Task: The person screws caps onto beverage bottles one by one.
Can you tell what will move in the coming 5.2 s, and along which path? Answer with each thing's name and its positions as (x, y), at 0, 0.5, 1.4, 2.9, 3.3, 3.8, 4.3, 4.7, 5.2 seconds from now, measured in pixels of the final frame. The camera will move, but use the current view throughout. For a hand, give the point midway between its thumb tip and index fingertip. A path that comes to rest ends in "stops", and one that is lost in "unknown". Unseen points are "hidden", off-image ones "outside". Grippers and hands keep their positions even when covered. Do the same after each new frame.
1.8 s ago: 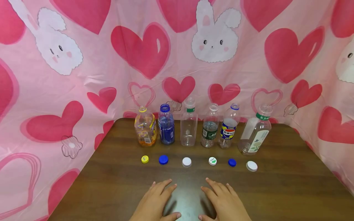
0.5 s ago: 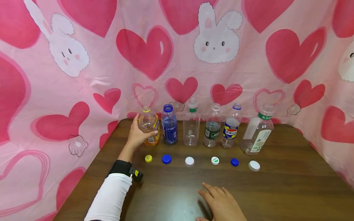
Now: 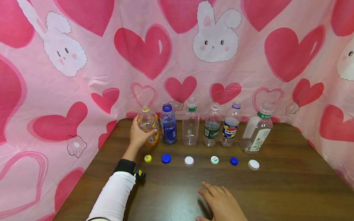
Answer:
yellow-label iced tea bottle: (148, 126) (141, 126) (185, 181) (188, 198) (190, 198) (189, 194) (195, 195) stops
yellow bottle cap: (148, 158) (148, 158) (148, 158) hidden hidden (169, 159) (204, 153) (202, 166) (204, 168)
left hand: (144, 122) (136, 122) (177, 178) (178, 195) (179, 196) (181, 190) (189, 187) (191, 188) (193, 188)

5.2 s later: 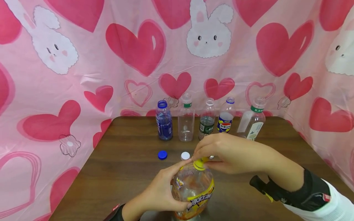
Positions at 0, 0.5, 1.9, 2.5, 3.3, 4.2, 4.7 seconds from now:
yellow-label iced tea bottle: (193, 190) (194, 188) (192, 186) (192, 186) (193, 188) (192, 188) (189, 177)
yellow bottle cap: (200, 163) (201, 157) (197, 156) (198, 157) (200, 159) (197, 159) (195, 150)
right hand: (197, 166) (195, 163) (191, 161) (191, 164) (192, 165) (194, 161) (190, 155)

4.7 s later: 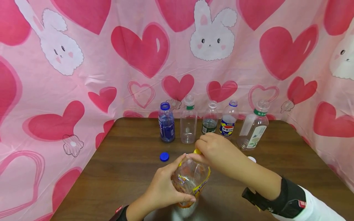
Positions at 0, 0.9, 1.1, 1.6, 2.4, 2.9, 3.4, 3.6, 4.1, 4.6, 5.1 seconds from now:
yellow-label iced tea bottle: (191, 179) (192, 182) (192, 181) (191, 179) (143, 135) (139, 128) (142, 125) (142, 124) (140, 124) stops
yellow bottle cap: (198, 152) (198, 155) (197, 153) (197, 151) (139, 114) (135, 109) (137, 106) stops
left hand: (190, 177) (190, 178) (190, 178) (189, 176) (138, 130) (134, 124) (135, 121) (135, 121) (132, 120) (146, 116) (160, 116)
right hand: (192, 157) (194, 158) (194, 157) (193, 154) (191, 192) (191, 212) (190, 212) (189, 212) (189, 214) (190, 217) (189, 220)

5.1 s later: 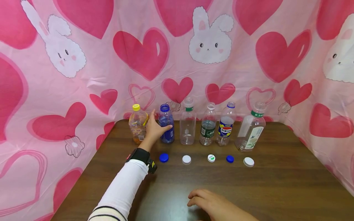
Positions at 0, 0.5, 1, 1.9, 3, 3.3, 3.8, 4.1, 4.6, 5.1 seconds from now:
blue plastic bottle: (166, 125) (163, 122) (166, 143) (194, 204) (194, 202) (195, 201) (192, 197) (193, 198) (193, 199) (194, 195)
large blue bottle cap: (164, 158) (164, 158) (164, 158) (164, 158) (161, 158) (161, 158) (200, 150) (203, 167) (202, 177) (202, 171)
left hand: (160, 117) (159, 117) (161, 137) (188, 206) (188, 204) (189, 204) (188, 196) (190, 195) (192, 196) (194, 186)
right hand: (188, 218) (188, 218) (192, 215) (172, 171) (158, 162) (159, 161) (193, 156) (200, 174) (201, 185) (195, 176)

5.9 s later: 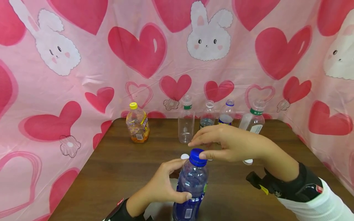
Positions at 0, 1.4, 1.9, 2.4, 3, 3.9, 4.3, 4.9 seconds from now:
blue plastic bottle: (191, 188) (192, 190) (190, 183) (189, 186) (190, 183) (171, 148) (160, 128) (158, 123)
large blue bottle cap: (198, 157) (200, 157) (196, 149) (197, 152) (196, 151) (171, 128) (155, 111) (156, 105)
left hand: (191, 182) (192, 183) (192, 172) (189, 177) (191, 171) (169, 143) (155, 123) (153, 116)
right hand: (193, 154) (195, 163) (189, 153) (194, 154) (191, 156) (192, 160) (189, 191) (188, 199)

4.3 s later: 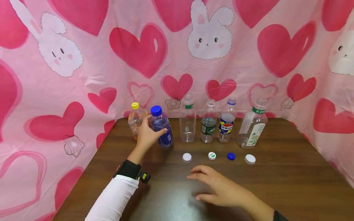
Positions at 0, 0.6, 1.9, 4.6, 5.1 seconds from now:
clear bottle with green neck band: (188, 120) (188, 120) (188, 120) (190, 182) (190, 181)
plain white bottle cap: (187, 157) (187, 157) (187, 157) hidden (205, 136)
left hand: (156, 122) (155, 116) (183, 117) (187, 174) (188, 172)
right hand: (189, 190) (189, 198) (188, 201) unknown

